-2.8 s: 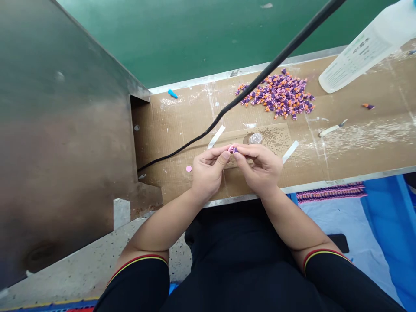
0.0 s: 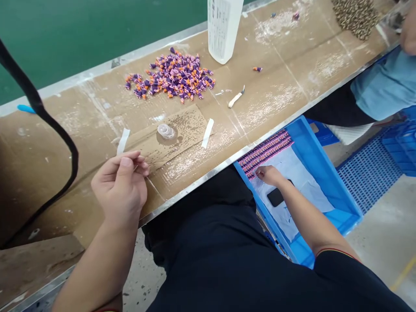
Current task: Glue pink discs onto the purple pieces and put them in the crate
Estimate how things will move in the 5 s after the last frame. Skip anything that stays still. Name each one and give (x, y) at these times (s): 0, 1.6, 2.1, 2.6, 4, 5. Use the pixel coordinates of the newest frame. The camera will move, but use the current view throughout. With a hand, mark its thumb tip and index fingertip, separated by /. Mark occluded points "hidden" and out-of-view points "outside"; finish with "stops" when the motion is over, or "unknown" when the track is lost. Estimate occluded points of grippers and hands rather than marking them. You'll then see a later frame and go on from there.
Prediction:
purple and orange piece: hidden hidden (165, 101) (147, 117) (122, 159) (165, 135)
small pink disc: hidden hidden hidden hidden (129, 152) (161, 169)
right hand: (258, 174)/(255, 175) (170, 101)/(170, 105) (156, 94)/(160, 94) (132, 119)/(152, 121) (125, 159)/(121, 161) (162, 135)/(163, 135)

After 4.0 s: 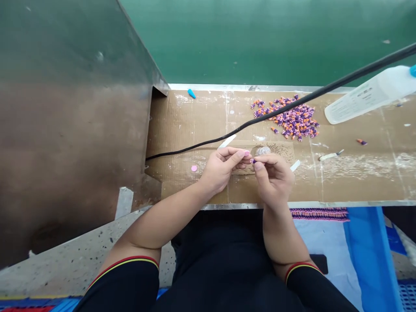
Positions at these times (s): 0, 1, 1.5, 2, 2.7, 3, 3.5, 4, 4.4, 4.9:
purple and orange piece: (254, 161) (284, 159) (294, 158) (270, 172) (278, 173) (268, 162) (253, 160) (267, 155) (265, 150) (265, 153)
small pink disc: (247, 154) (262, 180) (260, 173) (257, 165) (259, 168) (250, 156) (253, 158) (250, 154) (245, 152) (245, 151)
left hand: (250, 152)/(247, 156) (250, 155)/(248, 154) (261, 178)/(258, 181) (261, 164)/(257, 158) (263, 170)/(259, 168) (253, 156)/(249, 154) (256, 158)/(251, 156) (253, 154)/(246, 152) (247, 152)/(242, 150) (247, 150)/(244, 152)
right hand: (256, 163)/(252, 162) (285, 159)/(279, 157) (296, 161)/(291, 156) (274, 173)/(269, 171) (281, 172)/(274, 171) (267, 166)/(266, 162) (253, 163)/(251, 162) (267, 158)/(263, 155) (271, 151)/(262, 152) (267, 156)/(262, 153)

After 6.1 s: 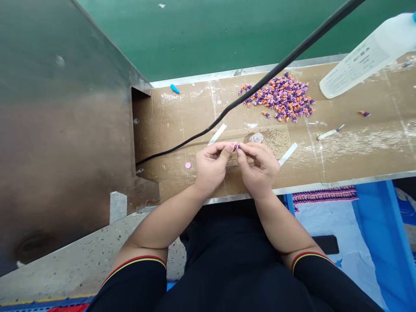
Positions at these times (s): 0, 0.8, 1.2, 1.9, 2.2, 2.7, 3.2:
purple and orange piece: (237, 147) (240, 149) (239, 150) (243, 148) (243, 148) (278, 166) (270, 174)
small pink disc: (235, 146) (238, 148) (237, 149) (241, 147) (241, 147) (276, 168) (268, 175)
left hand: (239, 143)/(236, 147) (236, 148)/(241, 147) (236, 147)/(240, 148) (239, 150)/(244, 145) (240, 150)/(243, 146) (238, 150)/(237, 136) (238, 149)/(239, 141)
right hand: (240, 148)/(234, 146) (242, 150)/(238, 149) (241, 151)/(237, 150) (244, 150)/(241, 148) (244, 152)/(241, 149) (281, 164)/(275, 166) (270, 178)/(269, 175)

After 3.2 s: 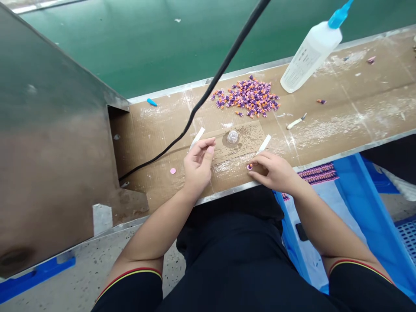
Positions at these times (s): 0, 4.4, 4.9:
right hand: (251, 170)/(249, 167) (238, 126)/(231, 131) (237, 132)/(230, 136)

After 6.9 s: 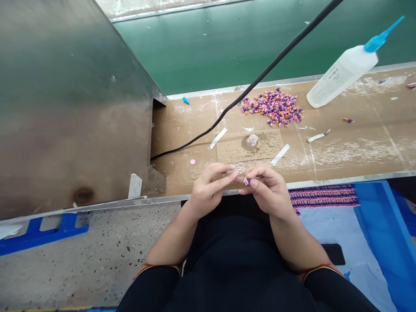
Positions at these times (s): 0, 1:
purple and orange piece: (247, 181) (231, 175)
left hand: (225, 179)/(241, 176) (226, 174)/(227, 174)
right hand: (248, 181)/(245, 181) (232, 178)/(228, 174)

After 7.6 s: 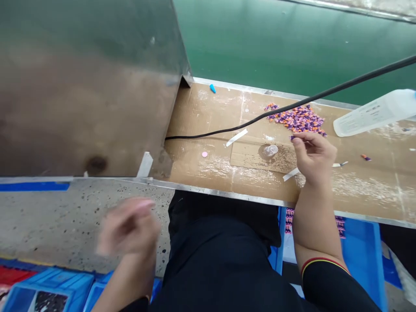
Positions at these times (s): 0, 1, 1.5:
purple and orange piece: (292, 138) (256, 195) (260, 189)
small pink disc: hidden (246, 180) (238, 178)
right hand: (294, 138)/(292, 137) (259, 197)/(254, 196) (261, 192)/(259, 188)

